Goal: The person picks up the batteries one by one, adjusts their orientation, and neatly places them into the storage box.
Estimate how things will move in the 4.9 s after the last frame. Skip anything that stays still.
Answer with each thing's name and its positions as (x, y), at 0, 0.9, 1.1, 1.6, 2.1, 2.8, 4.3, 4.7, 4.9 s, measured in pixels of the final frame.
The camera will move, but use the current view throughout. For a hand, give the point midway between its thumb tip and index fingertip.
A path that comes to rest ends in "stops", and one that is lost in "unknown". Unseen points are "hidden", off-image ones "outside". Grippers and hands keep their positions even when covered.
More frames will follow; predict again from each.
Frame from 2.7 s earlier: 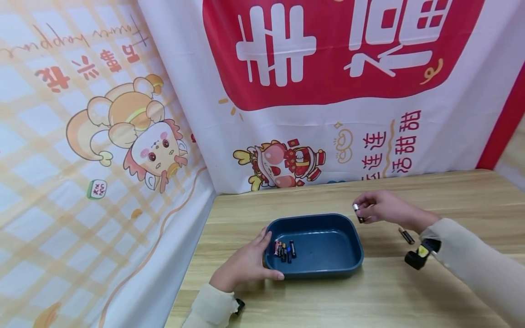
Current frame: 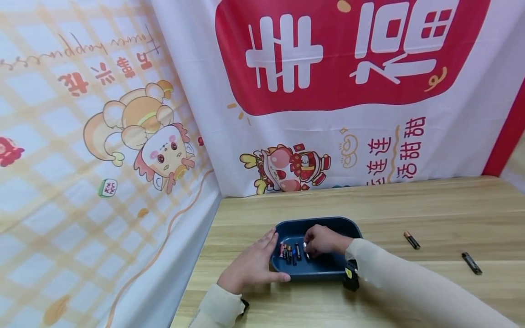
right hand: (300, 246) (299, 246) (299, 246) (298, 245) (306, 244) (337, 227) (390, 234) (407, 240) (406, 241)

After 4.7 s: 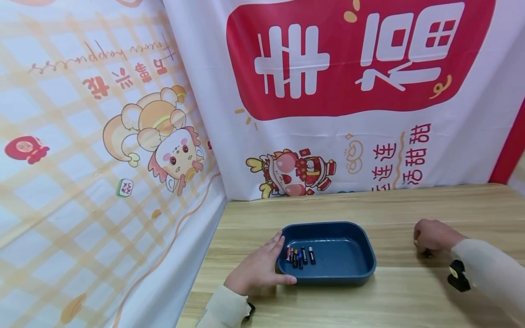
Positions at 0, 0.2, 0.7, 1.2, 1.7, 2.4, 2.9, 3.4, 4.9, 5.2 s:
black battery with copper top: (422, 251) (422, 251) (409, 243) (406, 244) (401, 243) (388, 230) (372, 229) (363, 232) (340, 246) (339, 246)
right hand: (413, 244) (412, 245) (402, 240) (397, 242) (394, 239) (380, 227) (364, 227) (354, 229) (333, 243) (332, 244)

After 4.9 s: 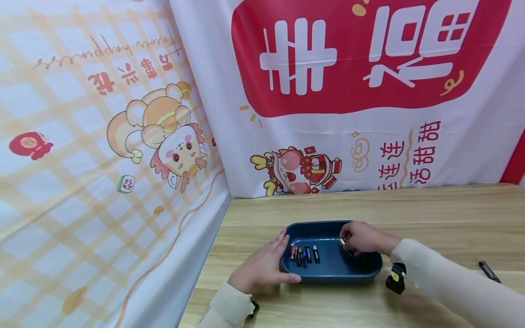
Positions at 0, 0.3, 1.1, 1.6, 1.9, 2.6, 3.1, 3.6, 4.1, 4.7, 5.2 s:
black battery with copper top: (346, 247) (345, 247) (344, 251) (343, 252) (337, 251) (326, 254) (357, 248) stops
right hand: (337, 243) (337, 244) (336, 248) (335, 248) (329, 248) (320, 250) (329, 245) (357, 228) (379, 228) (389, 234) (389, 242)

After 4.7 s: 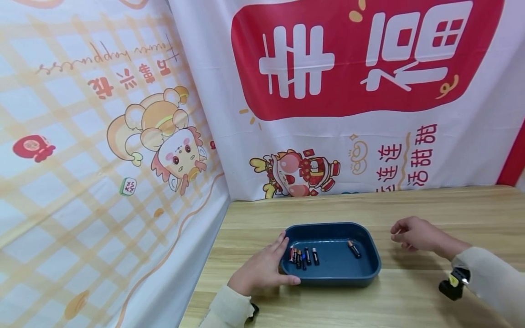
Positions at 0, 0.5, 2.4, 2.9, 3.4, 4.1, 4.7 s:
black battery: (486, 273) (486, 273) (486, 273) (473, 268) (462, 263) (413, 240) (368, 232)

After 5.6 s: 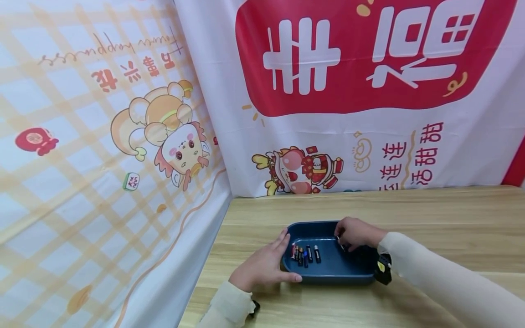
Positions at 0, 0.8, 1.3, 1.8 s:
black battery: (341, 244) (334, 252) (328, 249) hidden
right hand: (333, 239) (328, 244) (330, 227) unknown

